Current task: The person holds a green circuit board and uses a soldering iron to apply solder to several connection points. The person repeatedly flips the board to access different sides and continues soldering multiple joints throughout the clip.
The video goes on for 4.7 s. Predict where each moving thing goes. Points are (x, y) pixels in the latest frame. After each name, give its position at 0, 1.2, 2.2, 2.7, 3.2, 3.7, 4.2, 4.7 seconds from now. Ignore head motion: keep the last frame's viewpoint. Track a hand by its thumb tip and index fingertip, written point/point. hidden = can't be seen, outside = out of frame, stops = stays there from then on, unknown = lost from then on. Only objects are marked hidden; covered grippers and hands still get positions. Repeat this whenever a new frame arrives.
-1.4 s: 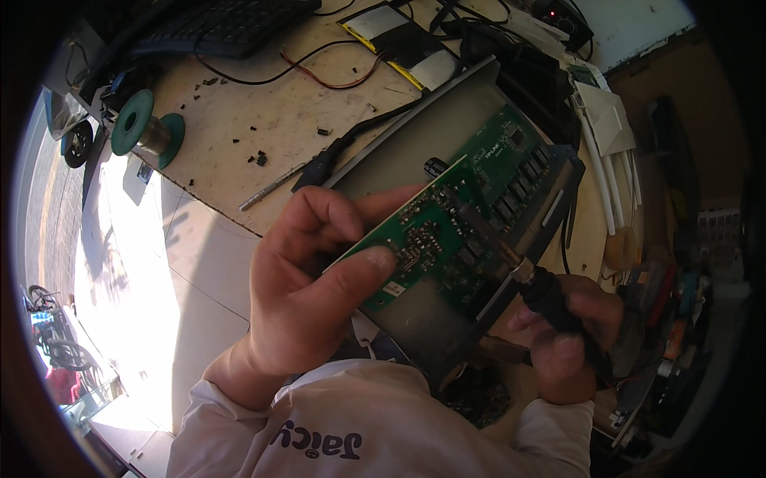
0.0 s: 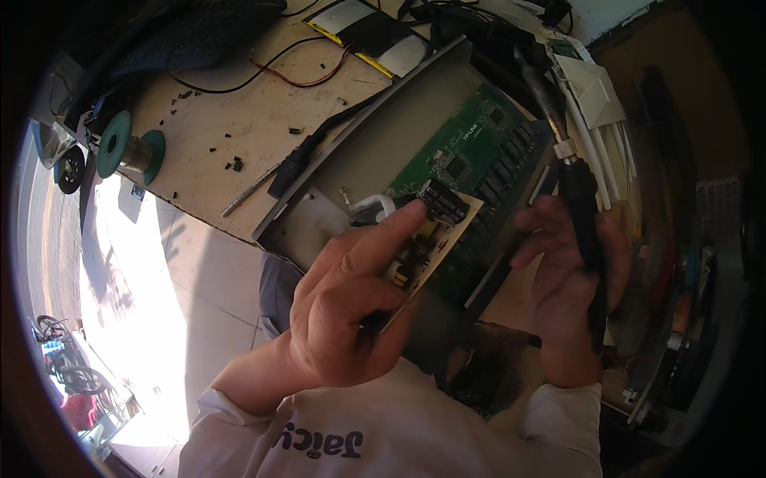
small green circuit board: (425, 249) (457, 248) (455, 190) (448, 246) (443, 225) (437, 223) (428, 224) (380, 230)
soldering iron: (574, 179) (526, 181) hidden hidden hidden hidden hidden (517, 265)
left hand: (412, 285)/(388, 280) (435, 293)/(416, 280) (438, 292)/(444, 221) (426, 279)/(427, 201) (376, 258)/(381, 191) (360, 240)/(373, 184) (349, 233)/(364, 176) (318, 252)/(367, 182)
right hand: (579, 285)/(600, 201) (533, 268)/(551, 203) (524, 229)/(529, 184) (509, 240)/(505, 201) (542, 236)/(515, 195) (530, 238)/(498, 203) (525, 257)/(506, 213) (546, 320)/(532, 248)

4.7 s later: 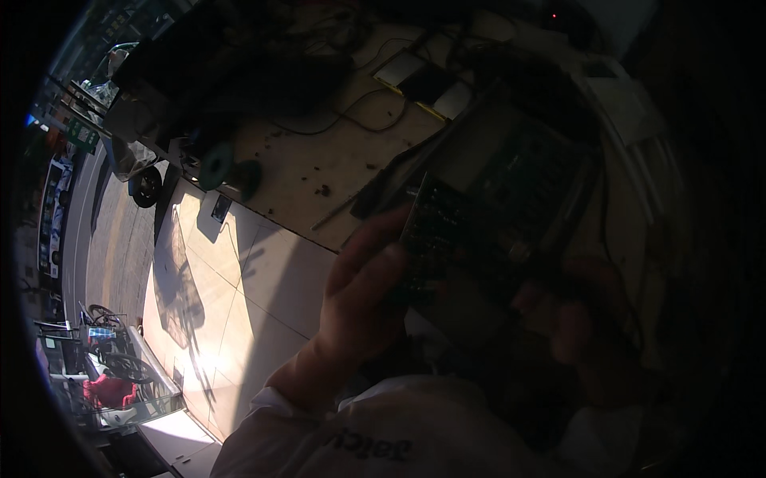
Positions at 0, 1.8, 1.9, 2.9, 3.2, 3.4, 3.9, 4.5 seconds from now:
soldering iron: (545, 269) (536, 280) stops
right hand: (570, 318)/(558, 254) (558, 346)/(556, 281) (559, 347)/(556, 281) (557, 349)/(556, 281) (551, 337)/(553, 274) (550, 334)/(552, 274) stops

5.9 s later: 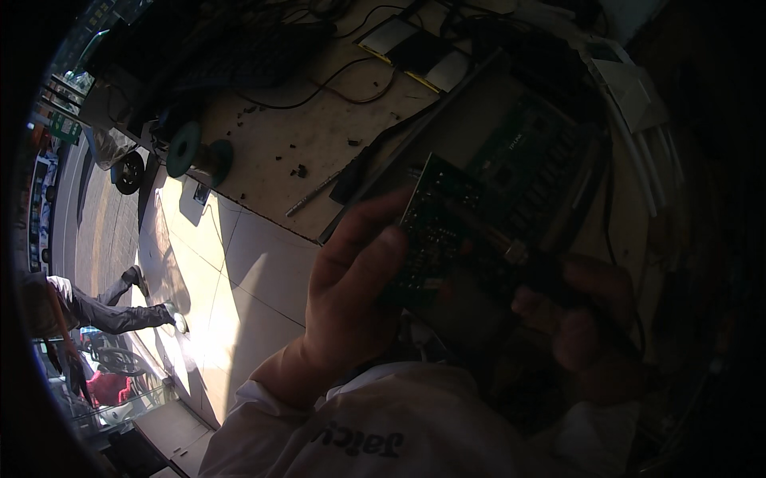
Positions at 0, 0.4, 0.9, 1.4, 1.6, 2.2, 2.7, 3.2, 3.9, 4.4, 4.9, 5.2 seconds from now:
small green circuit board: (436, 229) (441, 238) (429, 236) (429, 238) (429, 238) (433, 239) (438, 238) (463, 228) (431, 245) (451, 183) (460, 185) (468, 198)
soldering iron: (543, 271) (556, 276) (536, 290) (534, 292) (533, 292) (551, 289) (570, 263) (560, 189) (581, 180) (575, 161) (567, 163) (565, 170)
left hand: (382, 229)/(419, 189) (396, 248)/(416, 195) (377, 249)/(414, 197) (373, 256)/(407, 196) (372, 256)/(407, 200) (379, 262)/(411, 201) (393, 269)/(418, 204) (428, 256)/(437, 201) (410, 227)/(415, 209) (486, 145)/(449, 148) (481, 77)/(456, 77) (473, 128)/(427, 138)
right hand: (574, 349)/(569, 263) (570, 334)/(578, 263) (545, 345)/(551, 304) (544, 342)/(548, 310) (544, 342)/(548, 310) (546, 336)/(571, 298) (609, 305)/(586, 247) (564, 256)/(572, 200) (556, 240)/(564, 192) (537, 226)/(558, 168) (529, 232)/(550, 178) (528, 239)/(549, 185)

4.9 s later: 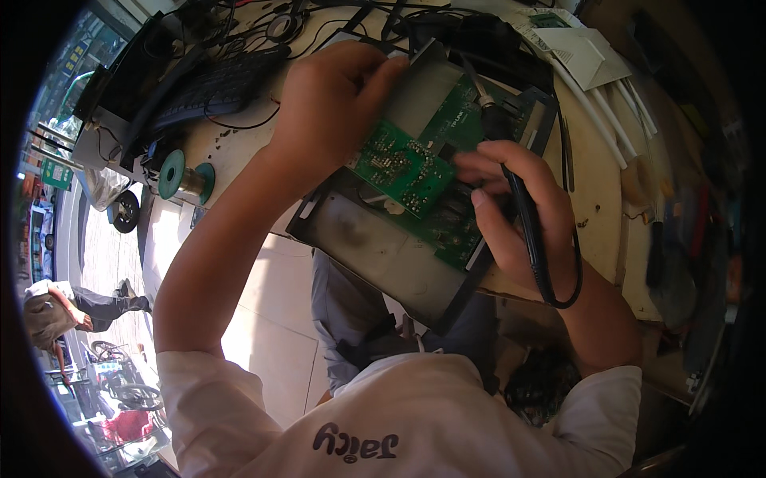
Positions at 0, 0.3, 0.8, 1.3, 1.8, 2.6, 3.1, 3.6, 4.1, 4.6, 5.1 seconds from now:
small green circuit board: (401, 165) (405, 174) (383, 166) (383, 166) (370, 264) (368, 221) (358, 208) (354, 197) (376, 189) (351, 196) (347, 199)
soldering iron: (498, 125) (498, 132) (507, 140) (486, 149) (440, 195) (438, 119) (416, 108) (422, 107) (415, 115) (414, 111) (408, 113)
solder wire: hidden hidden hidden hidden hidden (269, 217) (232, 345) (265, 255) (306, 174) (242, 246) (180, 338)
open metal network switch chassis: (427, 194) (427, 194) (419, 189) (409, 196) (409, 209) stops
left hand: (405, 67)/(386, 73) (404, 113)/(364, 130) (288, 164)/(278, 149) (267, 233)/(270, 225) (314, 292)/(304, 265) (301, 241)/(297, 232) (307, 400)/(321, 389) (443, 430)/(457, 417) (317, 196)/(318, 161) (482, 352)/(506, 330) (232, 330)/(266, 303)
right hand: (478, 198)/(481, 141) (478, 205)/(482, 148) (489, 201)/(491, 145) (468, 222)/(463, 169) (438, 272)/(411, 248) (408, 169)/(397, 109) (381, 152)/(373, 98) (385, 149)/(380, 98) (377, 151)/(378, 95) (378, 149)/(378, 99) (376, 148)/(373, 95)

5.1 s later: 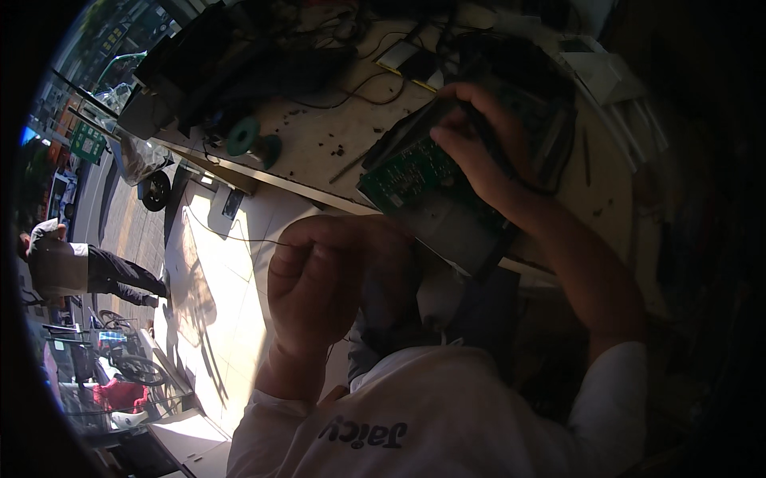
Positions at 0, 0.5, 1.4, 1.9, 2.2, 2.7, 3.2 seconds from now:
small green circuit board: (407, 174) (424, 172) (424, 169) (425, 171) (436, 167) (449, 158) (451, 158)
soldering iron: (464, 108) (463, 112) (447, 92) (461, 113) (476, 105) (516, 95) (536, 169)
solder wire: (263, 241) (341, 101) (376, 110) (344, 126) (351, 136) (397, 192) (391, 198)
left hand: (318, 241)/(359, 215) (362, 127)/(370, 103) (398, 139)/(400, 122) (392, 141)/(393, 130) (392, 157)/(394, 148) (419, 159)/(411, 140) (421, 154)/(413, 136)
right hand: (438, 131)/(438, 91) (434, 138)/(436, 100) (437, 150)/(428, 112) (437, 141)/(430, 94) (449, 137)/(448, 91) (561, 115)/(533, 92) (558, 189)/(550, 158)

